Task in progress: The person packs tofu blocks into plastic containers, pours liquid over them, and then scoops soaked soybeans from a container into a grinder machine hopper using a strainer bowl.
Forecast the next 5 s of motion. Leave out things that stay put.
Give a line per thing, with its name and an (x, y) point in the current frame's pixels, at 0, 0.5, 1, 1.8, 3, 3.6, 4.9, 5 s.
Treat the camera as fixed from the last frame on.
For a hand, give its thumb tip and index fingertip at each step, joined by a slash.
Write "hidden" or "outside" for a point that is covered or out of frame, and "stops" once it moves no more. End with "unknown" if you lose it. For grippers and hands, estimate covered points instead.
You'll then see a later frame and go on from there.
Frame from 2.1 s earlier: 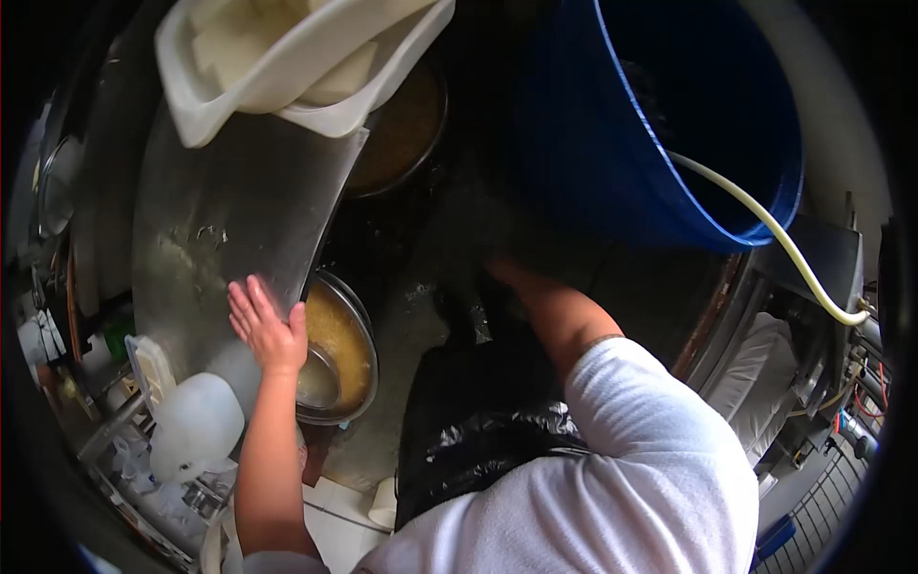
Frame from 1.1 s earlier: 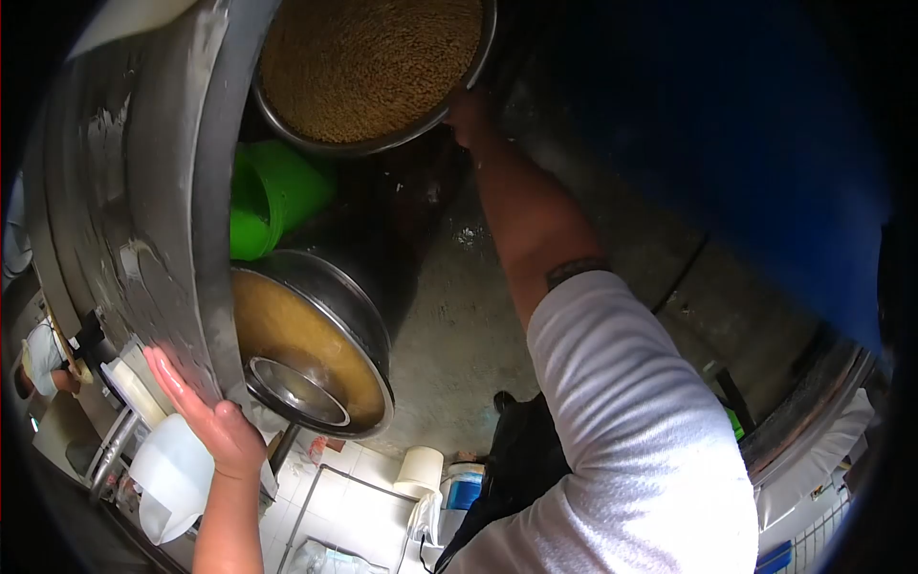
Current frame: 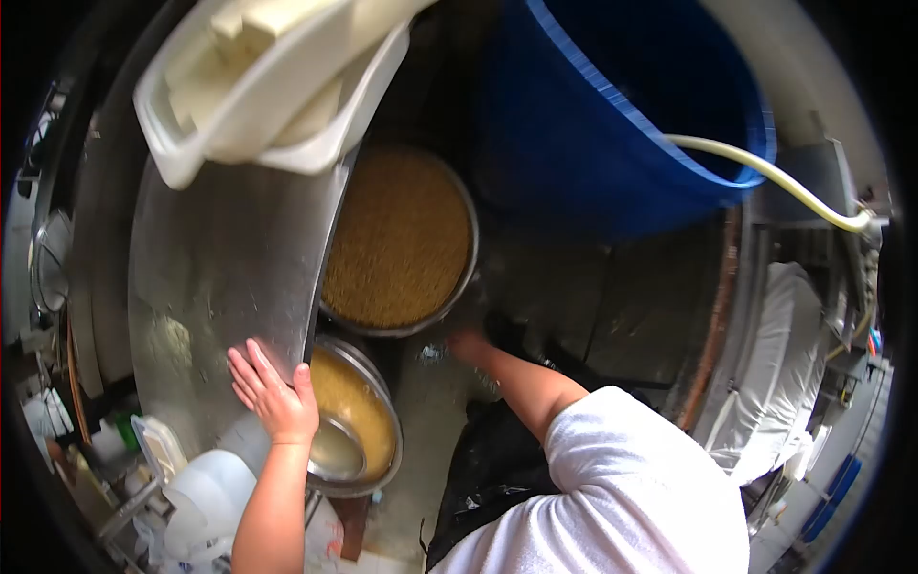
left hand: (301, 364)/(248, 341) (301, 393)/(243, 377) (581, 506)/(583, 500) outside unknown
right hand: (446, 344)/(451, 340) (661, 495)/(659, 473) outside/(616, 569) outside outside outside outside outside

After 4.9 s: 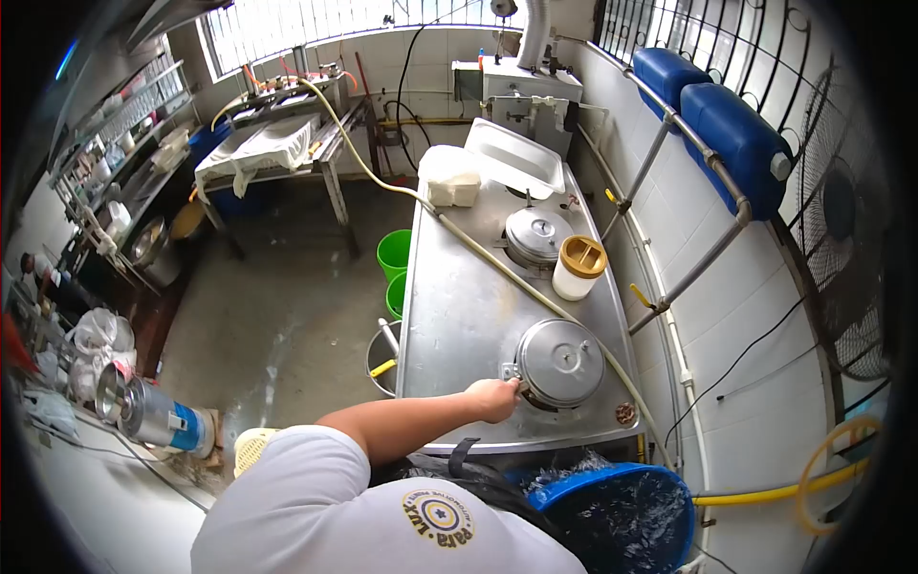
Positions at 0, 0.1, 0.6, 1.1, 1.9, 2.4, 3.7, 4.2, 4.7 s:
round steel cooker lid with handle: (561, 360) (560, 361) (562, 362) (573, 369) (565, 355) (556, 358) (119, 323) stops
left hand: (518, 400)/(510, 389) (518, 400)/(510, 389) (515, 387)/(503, 405) (371, 411)/(369, 420) (389, 387)/(385, 390) (379, 393)/(377, 394) unknown
right hand: outside/(693, 573) (691, 570)/(695, 569) (538, 413)/(526, 417) (574, 413)/(571, 414) (562, 399)/(556, 398) (549, 401)/(542, 402) unknown

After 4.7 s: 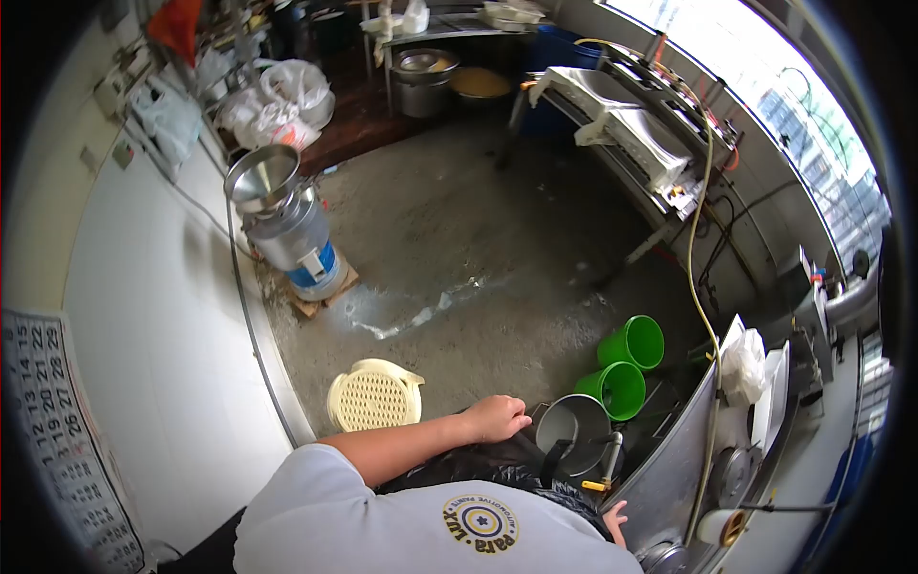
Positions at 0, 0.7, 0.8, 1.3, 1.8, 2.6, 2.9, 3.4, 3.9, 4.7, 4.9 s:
left hand: (529, 421)/(518, 419) (551, 427)/(537, 421) (543, 423)/(529, 417) (510, 411)/(495, 409) (499, 376)/(486, 378) (478, 264)/(465, 271) (471, 242)/(457, 252) (433, 196)/(430, 199) (412, 130)/(402, 134) (443, 65)/(436, 68) (441, 66)/(436, 70)
right hand: (588, 512)/(628, 501) (585, 513)/(627, 503) (586, 513)/(629, 503) (586, 512)/(628, 505) (598, 494)/(624, 490) (605, 298)/(603, 302) (576, 309)/(579, 311) (552, 233)/(557, 239) (531, 187)/(538, 194) (512, 93)/(514, 98) (497, 71)/(497, 76)

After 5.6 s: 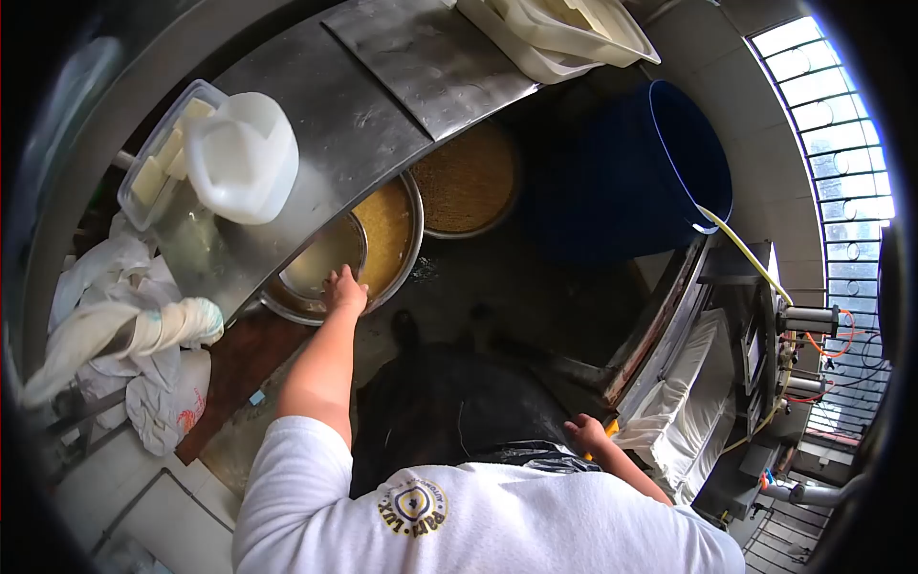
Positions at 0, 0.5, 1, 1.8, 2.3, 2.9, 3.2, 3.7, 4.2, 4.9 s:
steel strainer bowl: (321, 255) (320, 257) (354, 271) (485, 216) (535, 156) (513, 128) (513, 135) (482, 147) (469, 150) (516, 259)
left hand: (364, 287)/(347, 270) (336, 286)/(335, 280) (343, 282)/(336, 268) (501, 259)/(501, 233) (458, 140)/(455, 95) (459, 139)/(457, 94) unknown
right hand: (565, 422)/(574, 422) (548, 367)/(555, 364) (542, 317)/(548, 316) (523, 237)/(513, 227) (551, 173)/(567, 159) (531, 139)/(535, 120) (528, 145)/(536, 130) (509, 162)/(508, 162) (486, 176)/(487, 171) (559, 279)/(548, 264)

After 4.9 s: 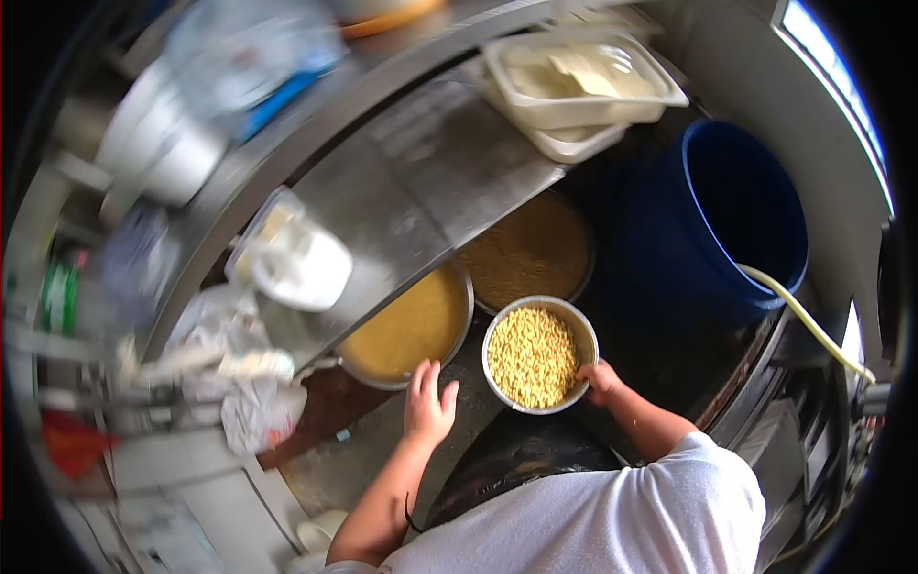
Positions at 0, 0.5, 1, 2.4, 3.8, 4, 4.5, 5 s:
steel strainer bowl: (539, 354) (363, 496) outside outside (488, 426) (527, 372) (579, 241) (554, 207)
left hand: (453, 387)/(435, 367) outside outside outside (398, 418)/(388, 383) (433, 320)/(424, 285) (460, 262)/(454, 220) (459, 259)/(454, 221)
right hand: (577, 376)/(570, 361) (399, 499)/(390, 479) outside/(271, 566) outside (519, 463)/(532, 435) (550, 410)/(568, 383) (596, 258)/(607, 234) (564, 206)/(565, 192)

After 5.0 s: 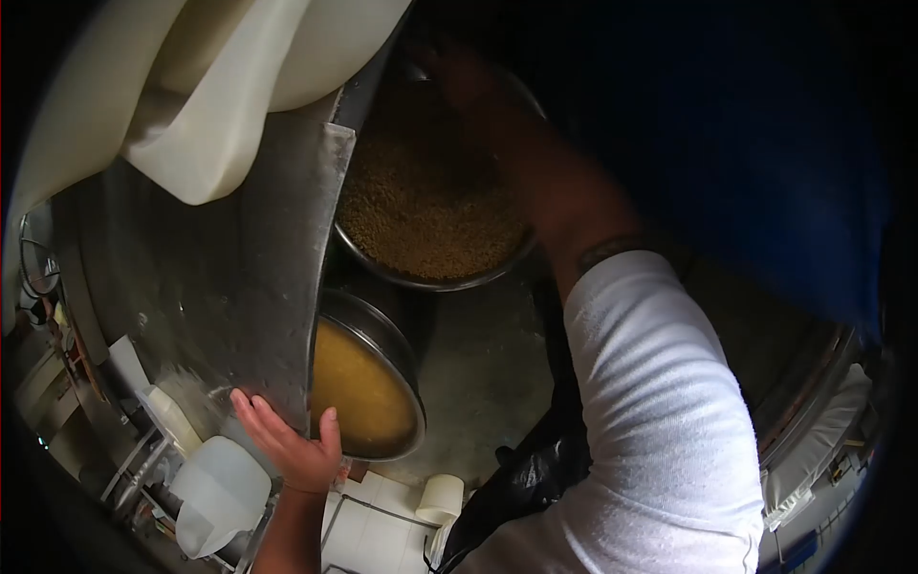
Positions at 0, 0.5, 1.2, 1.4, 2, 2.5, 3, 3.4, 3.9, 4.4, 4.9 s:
steel strainer bowl: (412, 79) (454, 132) (461, 172) (515, 268) (485, 563) outside outside outside outside outside outside
left hand: (323, 411)/(255, 396) (324, 412)/(257, 397) (323, 418)/(251, 409) (329, 431)/(250, 421) outside outside outside outside outside outside outside
right hand: (431, 64)/(417, 37) (498, 129)/(499, 117) (509, 213)/(506, 197) (576, 304)/(569, 285) (525, 570)/(508, 559) outside outside outside outside outside outside

